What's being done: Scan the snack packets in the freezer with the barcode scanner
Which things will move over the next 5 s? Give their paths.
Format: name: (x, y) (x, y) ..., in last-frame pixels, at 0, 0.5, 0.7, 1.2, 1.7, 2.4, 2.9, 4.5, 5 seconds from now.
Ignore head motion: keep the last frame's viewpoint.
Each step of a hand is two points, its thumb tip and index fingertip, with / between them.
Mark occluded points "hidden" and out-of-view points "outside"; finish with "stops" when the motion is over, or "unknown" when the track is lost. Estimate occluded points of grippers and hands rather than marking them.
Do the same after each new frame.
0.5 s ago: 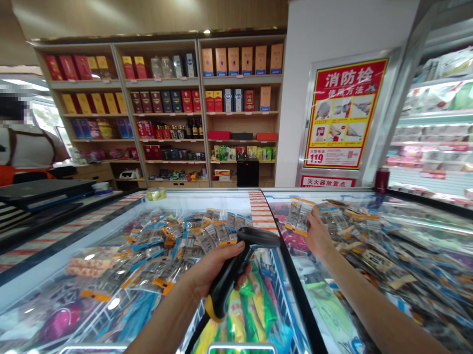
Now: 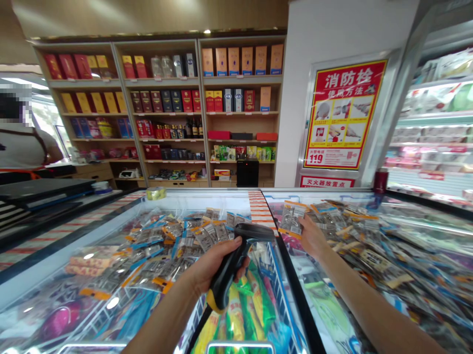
black and yellow barcode scanner: (234, 260) (246, 246) (271, 228) (312, 228) (297, 257) (304, 264) (315, 256) (319, 259) (322, 266)
clear snack packet with orange ends: (293, 219) (270, 242) (269, 241) (267, 240) (230, 215) (228, 214) (226, 215) hidden hidden
left hand: (241, 238)/(248, 253) (248, 225)/(254, 237) (274, 213)/(274, 217) (276, 249)/(263, 233) (233, 218)/(233, 215) (230, 218)/(230, 212) (226, 219)/(226, 215) (233, 222)/(231, 220) (230, 217)/(227, 216)
right hand: (296, 216)/(294, 209) (277, 229)/(277, 223) (284, 223)/(273, 227) (308, 220)/(308, 224) (288, 240)/(288, 252) (288, 245)/(287, 255) (300, 236)/(298, 244) (304, 242)/(304, 251) (306, 250)/(303, 257)

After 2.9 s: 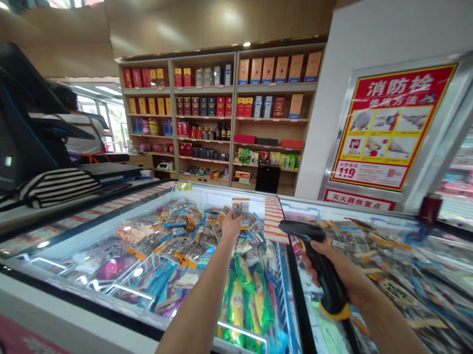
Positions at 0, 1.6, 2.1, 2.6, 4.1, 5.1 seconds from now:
black and yellow barcode scanner: (321, 265) (325, 270) (328, 278) (344, 272) (340, 272) (334, 268)
clear snack packet with blue ends: hidden (246, 224) (241, 219) (238, 217) (247, 222) (235, 220)
right hand: (309, 244)/(305, 251) (312, 251)/(311, 259) (312, 258)/(309, 265) (328, 251)/(329, 262) (323, 253)/(325, 266) (323, 249)/(324, 260)

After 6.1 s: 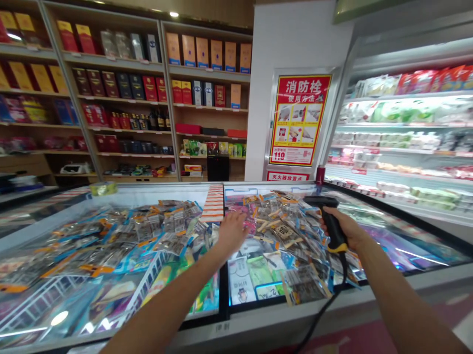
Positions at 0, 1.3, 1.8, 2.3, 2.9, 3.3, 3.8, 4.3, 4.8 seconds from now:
black and yellow barcode scanner: (330, 221) (259, 213) (251, 228) (283, 214) (302, 221) (293, 222) (255, 238) (259, 237) (265, 231)
clear snack packet with orange ends: (248, 216) (208, 203) (199, 203) (174, 208) (182, 209) (182, 209) hidden hidden hidden
clear snack packet with orange ends: hidden hidden hidden hidden (241, 211) (237, 206) (196, 215) (193, 215) hidden
left hand: (249, 227)/(247, 218) (206, 211)/(202, 214) (197, 211)/(194, 213) (176, 212)/(164, 206) (256, 219)/(246, 217) (236, 214)/(231, 207) (195, 215)/(192, 204) (189, 214)/(186, 202) (208, 219)/(210, 214)
right hand: (322, 210)/(321, 216) (256, 203)/(251, 207) (246, 213)/(242, 220) (280, 204)/(274, 206) (296, 210)/(292, 213) (288, 211)/(282, 213) (246, 227)/(244, 234) (251, 226)/(250, 237) (258, 219)/(254, 226)

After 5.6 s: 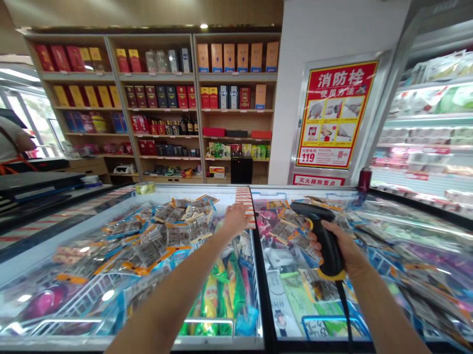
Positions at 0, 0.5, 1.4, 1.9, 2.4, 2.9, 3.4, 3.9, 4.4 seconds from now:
black and yellow barcode scanner: (326, 239) (331, 238) (304, 257) (303, 260) (305, 258) (276, 236) (296, 245) (300, 248) (295, 253)
clear snack packet with orange ends: hidden (278, 231) (229, 209) (227, 211) (221, 212) (208, 208) stops
left hand: (251, 217)/(250, 211) (280, 239)/(274, 229) (227, 212)/(226, 210) (227, 214)/(225, 211) (223, 214)/(220, 211) (212, 210)/(209, 207) stops
right hand: (319, 223)/(310, 226) (325, 223)/(315, 224) (292, 240)/(291, 251) (291, 242)/(292, 256) (292, 240)/(293, 251) (266, 219)/(266, 233) (283, 224)/(281, 239) (285, 226)/(285, 245) (278, 230)/(281, 248)

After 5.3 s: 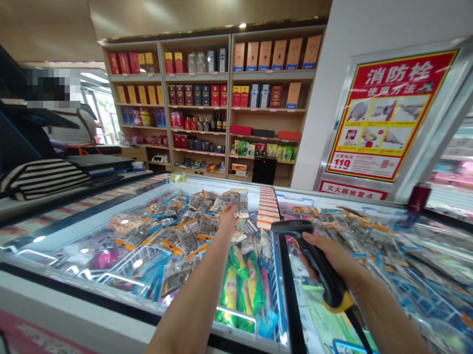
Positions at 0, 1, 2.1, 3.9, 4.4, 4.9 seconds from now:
black and yellow barcode scanner: (316, 260) (305, 259) (362, 246) (330, 260) (329, 261) (315, 255)
clear snack packet with orange ends: (239, 204) (246, 203) (231, 202) (225, 203) stops
left hand: (238, 205)/(233, 203) (245, 205)/(241, 203) (228, 205)/(224, 199) (246, 210)/(247, 199) (253, 224)/(247, 218) (248, 223)/(240, 209)
right hand: (302, 235)/(298, 250) (294, 235)/(289, 246) (351, 225)/(348, 235) (319, 240)/(317, 258) (317, 241)/(316, 255) (306, 233)/(304, 248)

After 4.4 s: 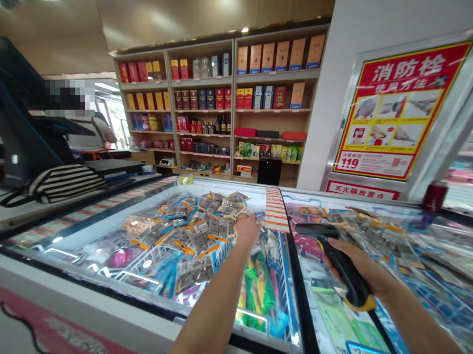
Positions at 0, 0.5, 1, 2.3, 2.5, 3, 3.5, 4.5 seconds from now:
black and yellow barcode scanner: (340, 262) (325, 255) (322, 258) (327, 259) (324, 260) (347, 249) (388, 248) (387, 246)
clear snack packet with orange ends: (253, 224) (256, 220) (256, 211) (254, 208) (254, 209) (240, 204) (243, 212) (243, 212)
left hand: (261, 224)/(255, 219) (255, 224)/(247, 210) (253, 214)/(250, 208) (252, 212)/(248, 203) (251, 212)/(247, 204) (247, 213)/(245, 205) (268, 222)/(271, 215) unknown
right hand: (326, 241)/(325, 255) (315, 233)/(313, 248) (312, 235)/(306, 245) (315, 237)/(311, 249) (314, 237)/(307, 247) (338, 229)/(333, 238) (378, 227)/(372, 233) (379, 227)/(371, 235)

